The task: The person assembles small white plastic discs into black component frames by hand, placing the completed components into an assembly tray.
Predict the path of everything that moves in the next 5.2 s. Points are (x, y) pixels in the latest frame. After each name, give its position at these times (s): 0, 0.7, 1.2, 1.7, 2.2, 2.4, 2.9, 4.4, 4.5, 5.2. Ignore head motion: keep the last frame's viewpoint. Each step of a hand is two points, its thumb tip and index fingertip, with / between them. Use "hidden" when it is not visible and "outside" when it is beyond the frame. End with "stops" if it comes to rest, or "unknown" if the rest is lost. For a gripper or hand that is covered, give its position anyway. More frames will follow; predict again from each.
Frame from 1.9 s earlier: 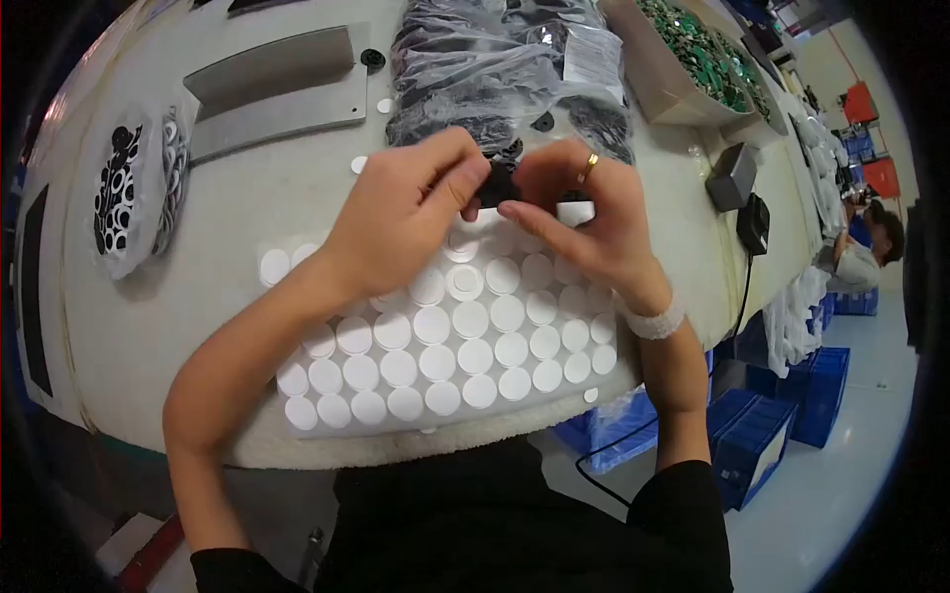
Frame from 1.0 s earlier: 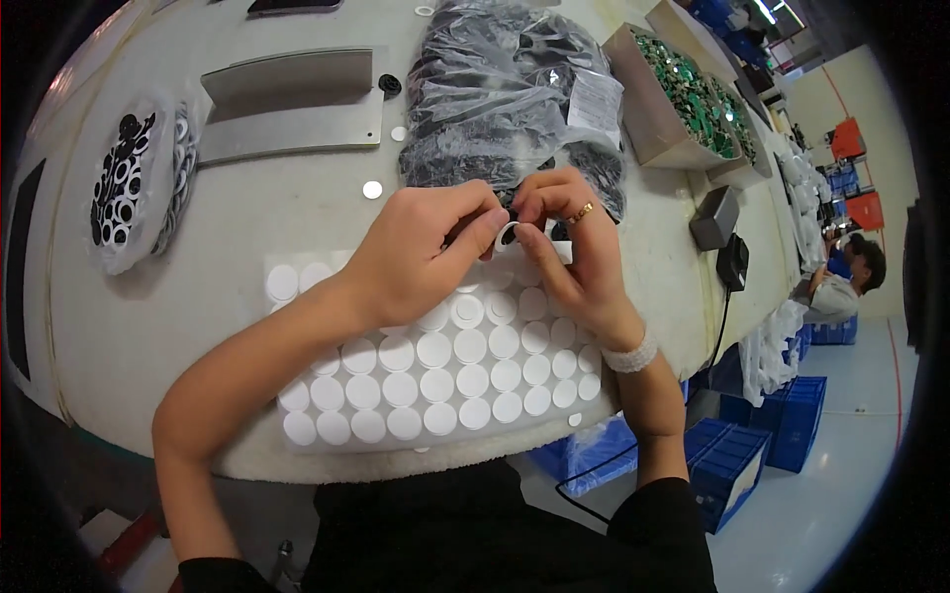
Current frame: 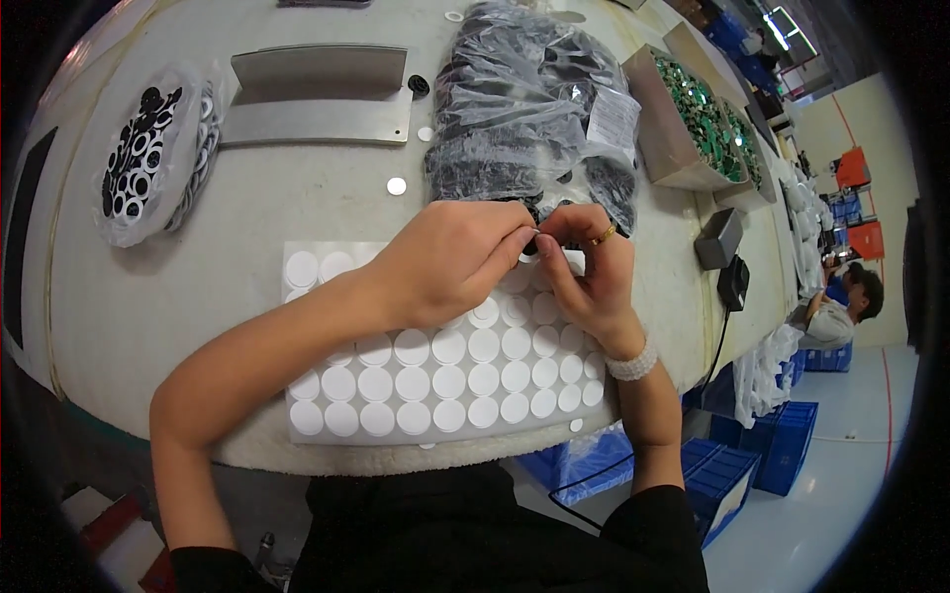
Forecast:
black plastic disc: (530, 242) (527, 242) (526, 242) (525, 242) (524, 242) (531, 226) (459, 219) (485, 231) (484, 233) hidden
white adhesive ring: (531, 239) hidden hidden hidden (524, 245) (530, 228) (459, 219) (485, 229) (484, 231) hidden
left hand: (521, 240)/(522, 234) (518, 245)/(516, 238) (516, 245)/(507, 241) (516, 241)/(504, 238) (517, 233)/(516, 227) (522, 215)/(522, 219) (441, 218)/(454, 218) (459, 237)/(459, 232) (458, 237)/(457, 232) (453, 226)/(460, 233)
right hand: (536, 241)/(545, 224) (532, 242)/(537, 226) (531, 243)/(533, 229) (530, 239)/(530, 224) (532, 233)/(535, 217) (541, 220)/(543, 205) (477, 220)/(473, 198) (485, 248)/(479, 199) (484, 250)/(476, 202) (477, 252)/(474, 205)

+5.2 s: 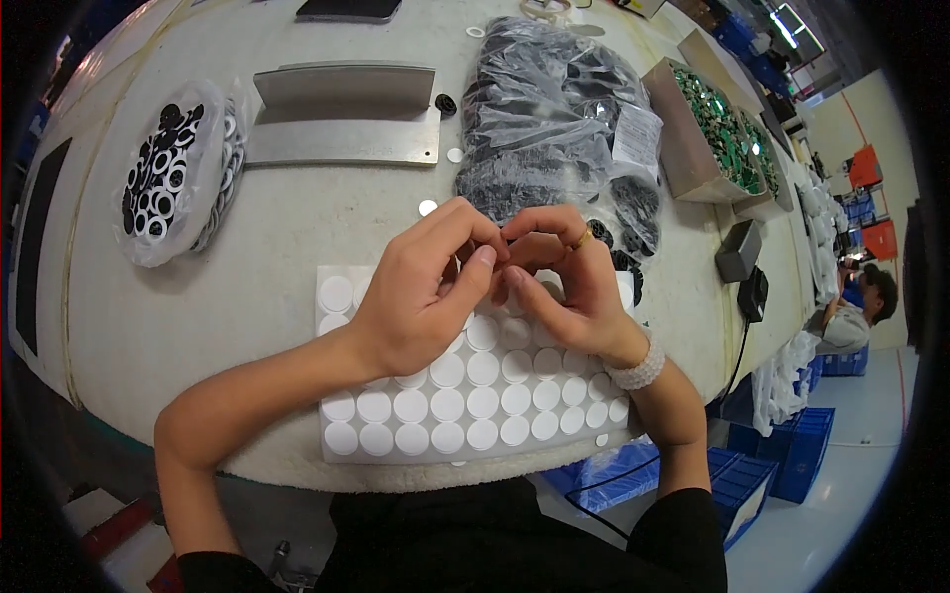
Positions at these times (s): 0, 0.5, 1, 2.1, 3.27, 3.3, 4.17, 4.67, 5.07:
right hand: (509, 275)/(507, 229) (466, 353)/(461, 321) (489, 330)/(484, 301) (492, 324)/(479, 295) (490, 325)/(474, 293) (490, 324)/(474, 293) (490, 321)/(475, 290) stops

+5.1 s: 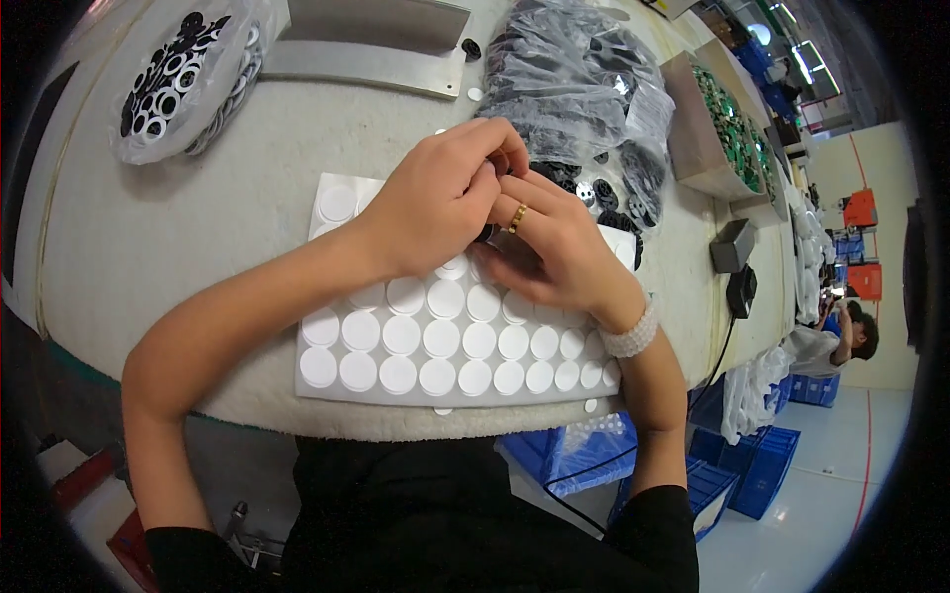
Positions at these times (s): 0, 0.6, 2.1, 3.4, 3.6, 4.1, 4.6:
black plastic disc: (488, 234) (534, 189) (533, 193) (524, 193) (519, 192) (518, 185) (504, 125)
white adhesive ring: hidden (536, 184) (533, 191) (525, 186) (518, 184) (518, 182) (506, 125)
left hand: (487, 170)/(509, 167) (516, 182)/(522, 179) (521, 186)/(507, 196) (498, 188)/(499, 190) (502, 189)/(504, 185) (505, 185)/(508, 170) (464, 121)/(470, 113)
right hand: (489, 257)/(479, 221) (537, 198)/(541, 194) (555, 352)/(549, 334) (530, 195)/(540, 178) (536, 197)/(537, 178) (524, 201)/(522, 180) (549, 197)/(545, 190)

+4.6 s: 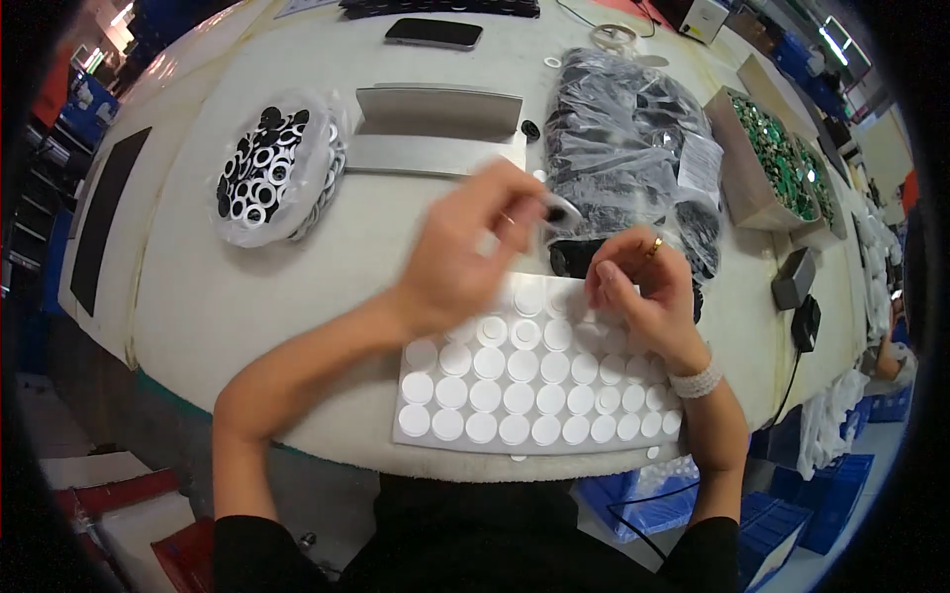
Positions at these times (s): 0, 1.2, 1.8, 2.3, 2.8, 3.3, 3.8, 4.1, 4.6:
black plastic disc: hidden (640, 276) (637, 268) (631, 247) (630, 258) (433, 131) hidden hidden hidden
white adhesive ring: hidden hidden (666, 363) (632, 247) (630, 258) (437, 130) hidden hidden hidden
black plastic disc: hidden hidden hidden hidden hidden hidden (669, 239) (672, 314) (645, 307)
left hand: (523, 214)/(527, 206) (631, 280)/(619, 289) (630, 266)/(615, 288) (626, 251)/(605, 270) (622, 256)/(608, 264) (409, 151)/(417, 149) (504, 209)/(507, 177) (681, 290)/(675, 315) (643, 290)/(647, 281)
right hand: (604, 268)/(601, 261) (655, 288)/(654, 273) (668, 347)/(675, 338) (637, 246)/(643, 233) (647, 253)/(651, 240) (687, 252)/(688, 232) (665, 251)/(660, 234) (675, 326)/(683, 311) (684, 368)/(682, 349)

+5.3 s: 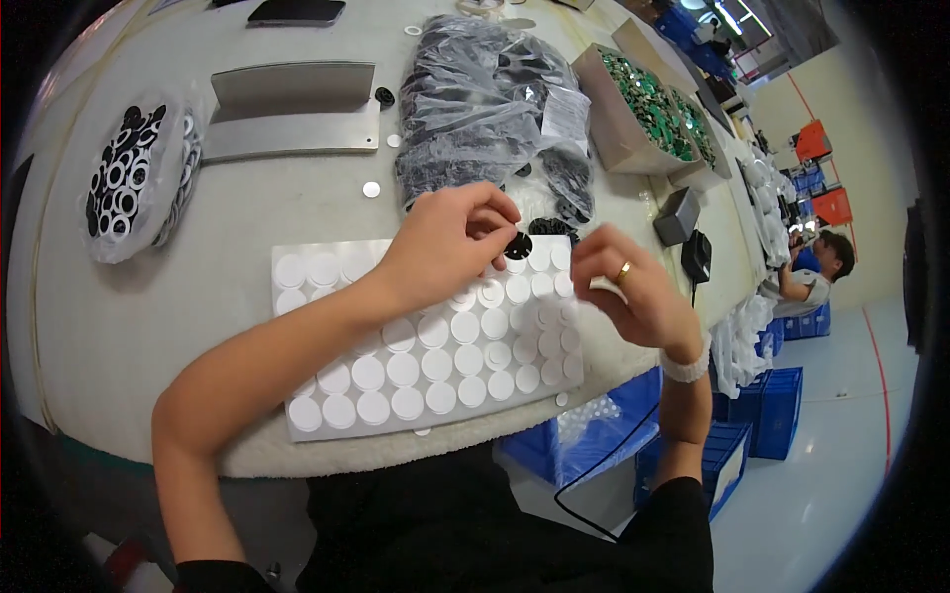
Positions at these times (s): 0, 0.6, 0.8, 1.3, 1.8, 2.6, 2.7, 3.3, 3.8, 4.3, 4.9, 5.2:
black plastic disc: (517, 245) (508, 200) (509, 207) (516, 213) (513, 220) (410, 131) (209, 107) hidden hidden hidden hidden hidden
white adhesive ring: (570, 301) (510, 200) (509, 207) (516, 213) (513, 220) (410, 131) (209, 107) hidden hidden hidden hidden hidden
black plastic disc: hidden hidden hidden hidden hidden hidden hidden hidden (524, 166) (539, 183) (532, 237) (528, 263)
left hand: (512, 235)/(514, 223) (503, 207)/(501, 189) (504, 214)/(505, 196) (510, 214)/(509, 208) (507, 211)/(501, 210) (371, 120)/(370, 130) (197, 104)/(201, 111) (265, 110)/(271, 103) (513, 270)/(517, 258) (514, 212)/(512, 229) (510, 213)/(505, 237) (518, 216)/(519, 216)
right hand: (574, 303)/(572, 293) (512, 200)/(524, 190) (513, 206)/(524, 196) (523, 208)/(525, 200) (520, 212)/(517, 213) (548, 196)/(545, 182) (562, 189)/(560, 173) (533, 180)/(530, 158) (532, 174)/(530, 159) (545, 196)/(541, 170) (552, 269)/(548, 254) (550, 299)/(538, 278)

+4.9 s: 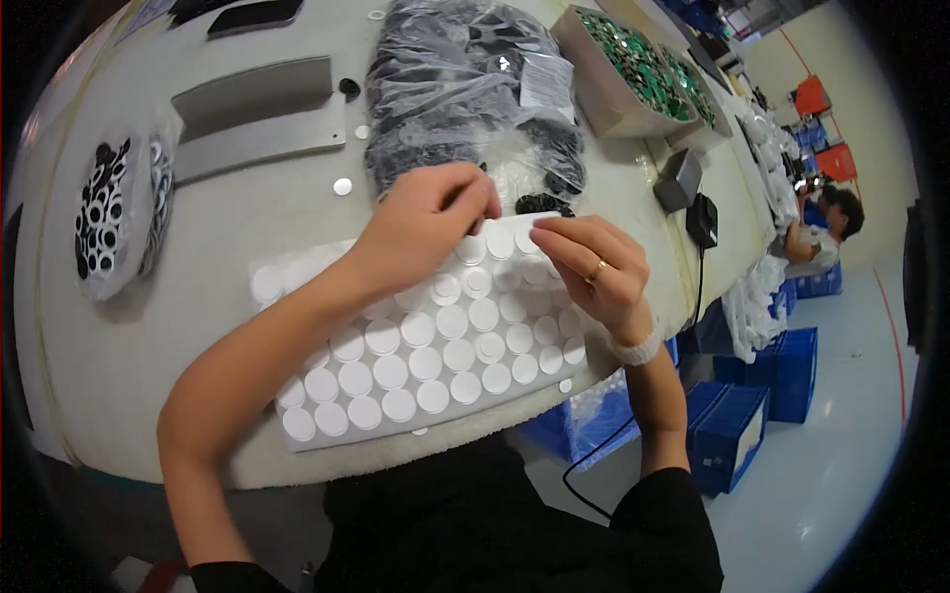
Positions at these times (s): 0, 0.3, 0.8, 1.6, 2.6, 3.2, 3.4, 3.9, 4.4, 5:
black plastic disc: (518, 216) (517, 244) (516, 240) (529, 209) (513, 215) (518, 225) (519, 226) (518, 206) (449, 160) (444, 190)
left hand: (491, 193)/(489, 219) (500, 195)/(503, 195) (504, 217)/(508, 211) (520, 219)/(507, 211) (512, 225)/(502, 215) (514, 242)/(504, 225) (515, 242)/(504, 226) (516, 214)/(509, 199) (460, 169)/(455, 180) (462, 189)/(451, 195)
right hand: (543, 250)/(536, 235) (545, 280)/(529, 260) (531, 249)/(516, 224) (526, 225)/(539, 225) (517, 236)/(526, 234) (519, 240)/(523, 229) (519, 241)/(523, 229) (521, 219)/(529, 209) (551, 227)/(561, 213) (536, 320)/(538, 299)

